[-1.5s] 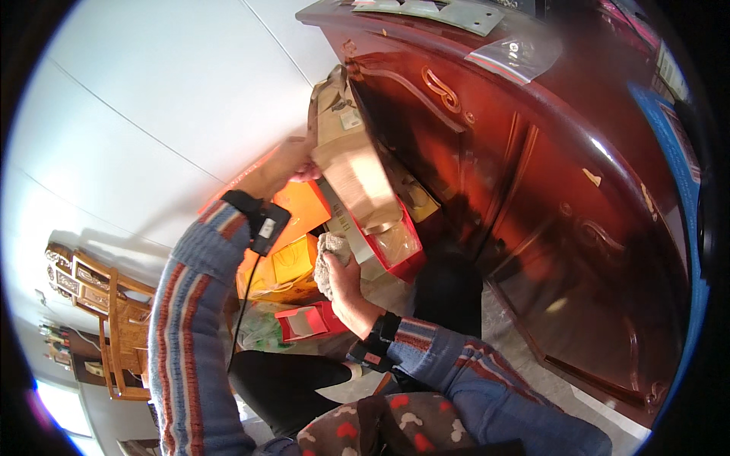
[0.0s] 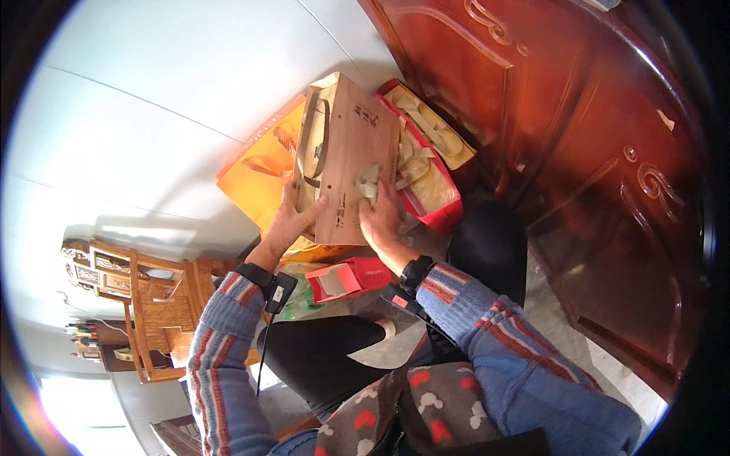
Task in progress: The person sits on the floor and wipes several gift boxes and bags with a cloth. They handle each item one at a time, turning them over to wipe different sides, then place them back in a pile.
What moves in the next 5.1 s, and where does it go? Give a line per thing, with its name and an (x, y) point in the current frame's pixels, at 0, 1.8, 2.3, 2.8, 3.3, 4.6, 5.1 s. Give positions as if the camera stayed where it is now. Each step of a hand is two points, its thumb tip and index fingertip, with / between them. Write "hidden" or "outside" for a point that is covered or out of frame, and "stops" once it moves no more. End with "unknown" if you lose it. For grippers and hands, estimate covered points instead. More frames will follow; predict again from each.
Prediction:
grey-white cleaning cloth: (370, 182) (370, 171) (356, 164) (359, 159) (381, 160) (395, 153) (396, 154)
wood-patterned gift bag with box inside: (348, 160) (352, 169) (359, 158) (363, 170) (351, 187) (337, 197) (324, 209)
left hand: (322, 199)/(300, 177) (341, 230)/(305, 191) (341, 197)/(299, 151) (342, 211)/(306, 158) (335, 231)/(302, 179) (315, 246)/(284, 188) (298, 262)/(272, 199)
right hand: (358, 202)/(371, 177) (362, 186)/(375, 165) (351, 184)/(361, 156) (359, 175)/(371, 148) (373, 172)/(387, 148) (385, 164)/(404, 144) (385, 162)/(404, 147)

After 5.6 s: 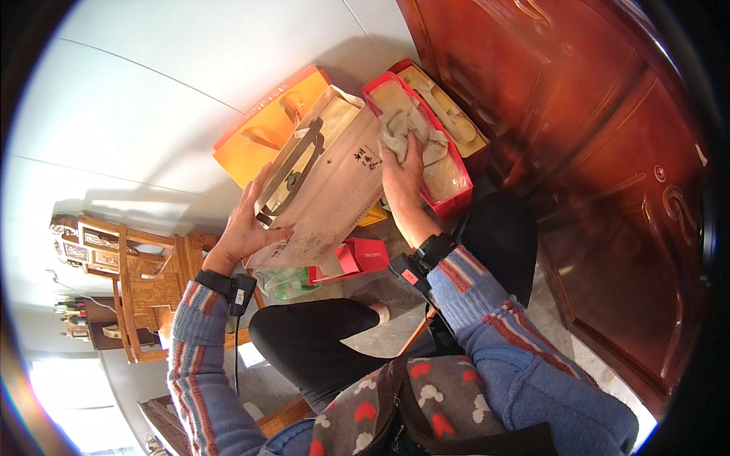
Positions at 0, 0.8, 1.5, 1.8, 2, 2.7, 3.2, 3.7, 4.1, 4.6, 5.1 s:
grey-white cleaning cloth: (397, 132) (391, 123) (383, 131) (390, 139) (369, 127) (381, 142) (370, 156) (348, 222) (336, 263) (358, 251) (345, 242)
wood-patterned gift bag with box inside: (319, 182) (325, 188) (320, 182) (326, 187) (325, 180) (331, 190) (313, 206) (305, 262) (303, 274) stops
left hand: (288, 232)/(269, 164) (291, 242)/(274, 169) (273, 234)/(269, 167) (272, 237)/(275, 174) (267, 233)/(270, 171) (263, 231)/(267, 173) (251, 233)/(231, 233) (254, 252)/(275, 244) (282, 267)/(282, 257) (300, 277)/(287, 266) (296, 278)/(287, 268)
right hand: (384, 144)/(397, 125) (393, 137)/(394, 121) (387, 140)/(382, 131) (390, 153)/(385, 141) (380, 144)/(375, 125) (380, 146)/(376, 133) (374, 160)/(367, 151) (351, 228)/(339, 207) (348, 272)/(328, 255) (361, 261)/(349, 247) (355, 254)/(344, 240)

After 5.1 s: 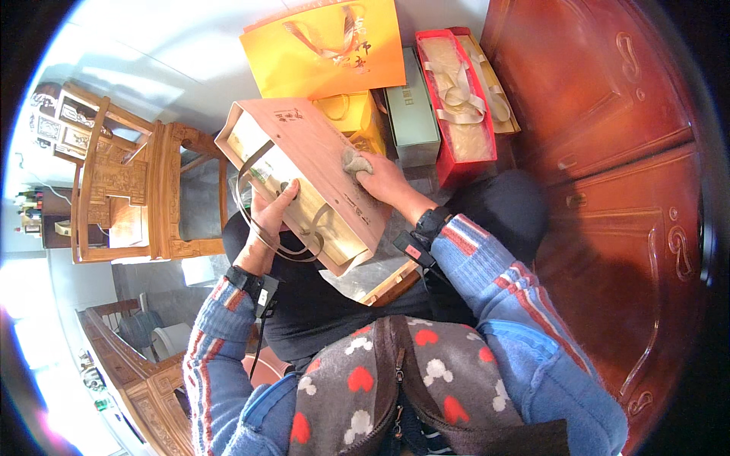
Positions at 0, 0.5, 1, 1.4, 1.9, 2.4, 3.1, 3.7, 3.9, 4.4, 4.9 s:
grey-white cleaning cloth: (355, 162) (285, 161) (333, 134) (360, 158) (384, 180) (356, 166) (380, 107) (390, 99) (395, 97) (425, 70) (413, 69)
wood-patterned gift bag with box inside: (306, 182) (293, 185) (295, 180) (303, 180) (299, 174) (303, 172) (349, 170) (360, 163) (362, 169) (353, 160) (353, 143)
left hand: (294, 182)/(282, 170) (281, 188)/(276, 176) (283, 188)/(280, 178) (286, 191)/(282, 181) (284, 170)/(279, 162) (298, 162)/(295, 155) (295, 165)/(287, 90) (299, 164)/(300, 106) (297, 224)/(314, 144) (274, 191)/(304, 136) (311, 171)/(314, 116)
right hand: (362, 177)/(352, 160) (296, 170)/(283, 150) (335, 145)/(328, 131) (361, 167)/(358, 160) (371, 172)/(366, 169) (351, 195)/(353, 149) (386, 136)/(381, 100) (391, 125)/(392, 90) (394, 121)/(399, 87) (420, 90)/(440, 63) (410, 85)/(426, 57)

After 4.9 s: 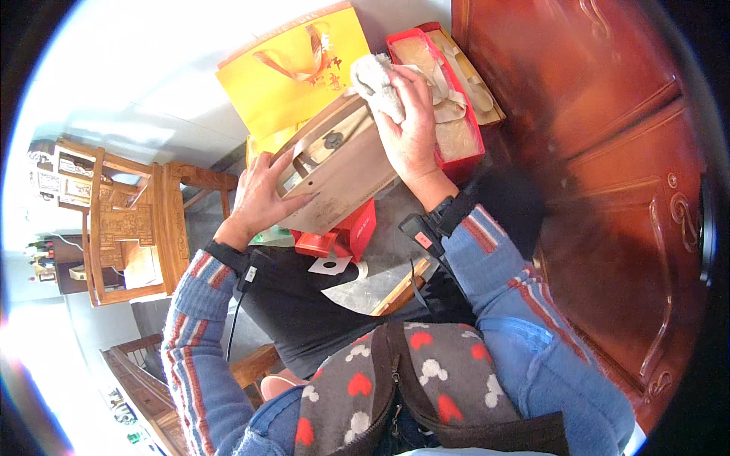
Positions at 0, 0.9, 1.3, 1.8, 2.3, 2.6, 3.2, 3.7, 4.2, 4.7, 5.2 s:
grey-white cleaning cloth: (376, 85) (445, 67) (423, 73) (366, 84) (320, 108) (280, 106) (274, 151) (264, 140) (354, 106) (468, 115) (489, 102)
wood-patterned gift bag with box inside: (336, 165) (291, 101) (296, 101) (289, 109) (299, 97) (303, 92) (306, 86) (312, 89) (309, 91) (295, 100) (289, 101)
left hand: (302, 199)/(295, 146) (224, 160)/(212, 104) (231, 134)/(232, 88) (240, 146)/(193, 139) (248, 162)/(218, 142) (253, 159)/(235, 135) (249, 158)/(232, 139) (253, 160)/(225, 140) (267, 160)/(241, 137) (274, 178)/(256, 155) (393, 176)/(390, 152)
right hand: (377, 101)/(386, 70) (432, 77)/(451, 60) (410, 81)/(425, 65) (364, 103)/(370, 74) (324, 122)/(302, 111) (298, 111)/(271, 110) (288, 156)/(262, 162) (277, 153)/(256, 157) (373, 123)/(346, 114) (469, 104)/(469, 95) (508, 82)/(499, 79)

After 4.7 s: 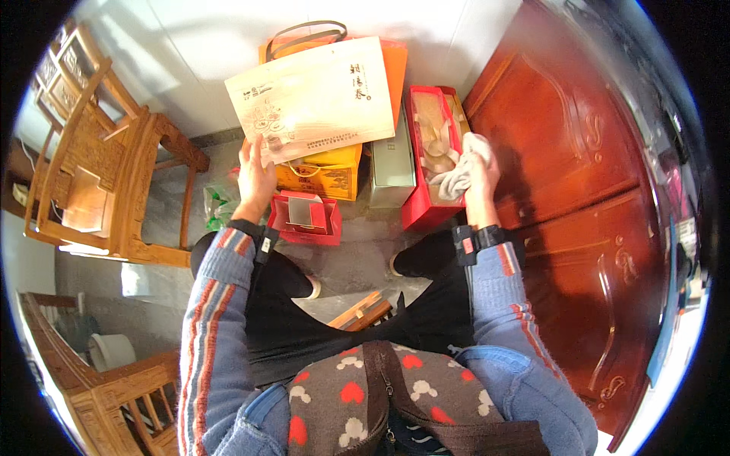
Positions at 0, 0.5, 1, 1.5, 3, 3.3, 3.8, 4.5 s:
grey-white cleaning cloth: (465, 163) (484, 158) (486, 153) (482, 146) (380, 186) (361, 251) (374, 191) (370, 188)
mint green gift bag with box inside: (391, 162) (391, 162) (391, 162) (391, 162) (374, 229) stops
left hand: (269, 164)/(261, 134) (382, 199)/(386, 176) (431, 212)/(439, 193) (385, 205)/(390, 178) (356, 303)/(363, 296) (365, 300)/(364, 293) (374, 337)/(372, 332) (378, 320)/(373, 339)
right hand: (469, 154)/(471, 147) (504, 146)/(497, 142) (504, 144)/(497, 142) (498, 133)/(494, 130) (380, 194)/(375, 180) (377, 258)/(356, 252) (380, 206)/(370, 186) (371, 203)/(366, 185)

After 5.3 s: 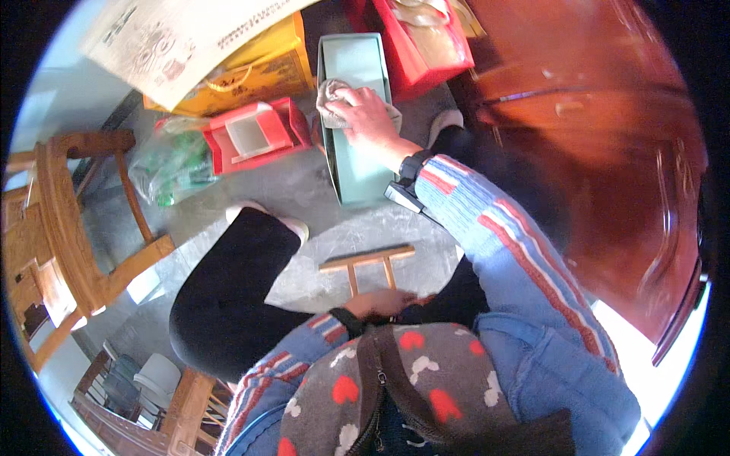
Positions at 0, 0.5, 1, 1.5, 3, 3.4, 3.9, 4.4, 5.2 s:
grey-white cleaning cloth: (338, 104) (412, 127) (388, 166) (383, 180) (370, 165) (347, 90) (383, 163) (448, 121) (362, 214)
mint green gift bag with box inside: (358, 123) (358, 123) (370, 116) (356, 112) (348, 166) (343, 170) (357, 158) (391, 181) (391, 176)
small wooden folding stool: (371, 276) (386, 287) stops
left hand: (415, 306)/(416, 303) (378, 216)/(363, 193) (392, 175)/(341, 124) (381, 165)/(330, 115) (354, 182)/(306, 131) (353, 188)/(302, 136) (376, 187)/(328, 135) (391, 176)/(354, 142) (365, 216)/(361, 211)
right hand: (347, 122)/(330, 105) (401, 143)/(411, 127) (383, 160)/(380, 152) (378, 179)/(376, 165) (368, 181)/(368, 161) (348, 121)/(353, 95) (373, 168)/(375, 154) (436, 126)/(449, 114) (371, 173)/(410, 128)

